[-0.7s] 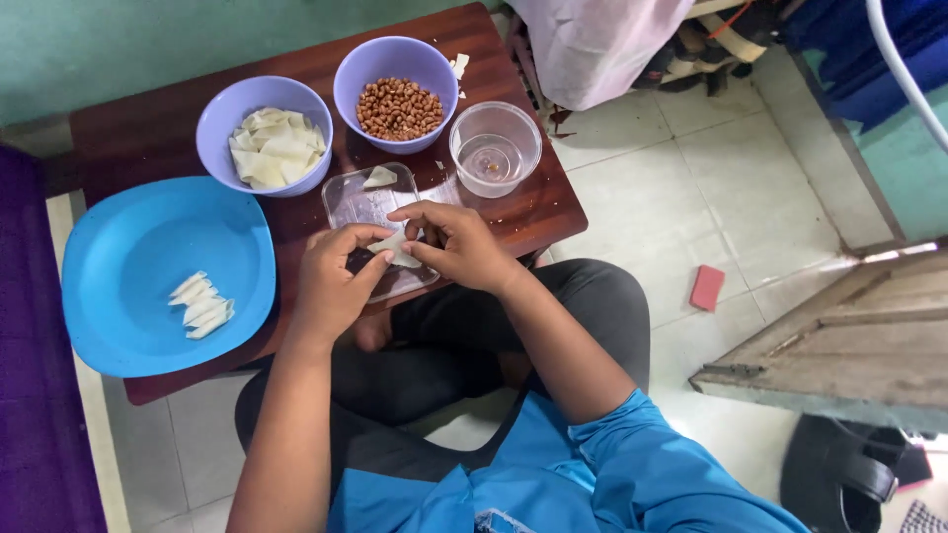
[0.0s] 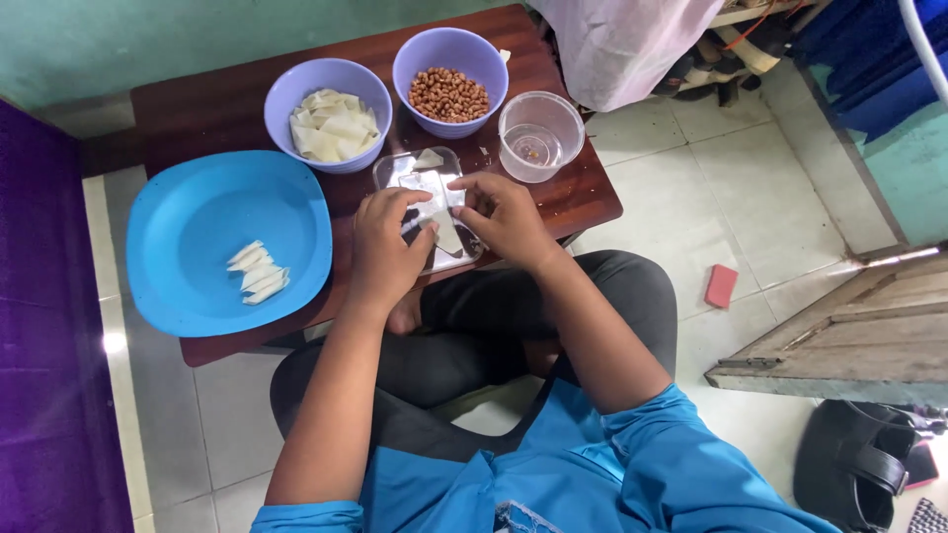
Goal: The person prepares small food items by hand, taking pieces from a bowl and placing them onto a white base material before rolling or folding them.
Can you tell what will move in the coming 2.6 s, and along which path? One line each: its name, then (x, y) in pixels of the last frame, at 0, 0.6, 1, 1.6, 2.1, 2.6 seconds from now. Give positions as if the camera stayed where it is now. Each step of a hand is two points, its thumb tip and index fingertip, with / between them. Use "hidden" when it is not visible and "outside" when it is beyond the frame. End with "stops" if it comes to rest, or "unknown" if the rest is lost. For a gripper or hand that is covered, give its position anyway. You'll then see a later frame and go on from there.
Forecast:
left hand: (434, 228)/(431, 198) (448, 210)/(457, 198) (457, 91)/(461, 92) (456, 107)/(458, 105) (461, 102)/(463, 102) (461, 167)/(460, 144)
right hand: (457, 216)/(452, 190) (500, 141)/(484, 116) (481, 95)/(480, 88) (483, 100)/(480, 96) (490, 88)/(487, 85) (486, 146)/(480, 138)

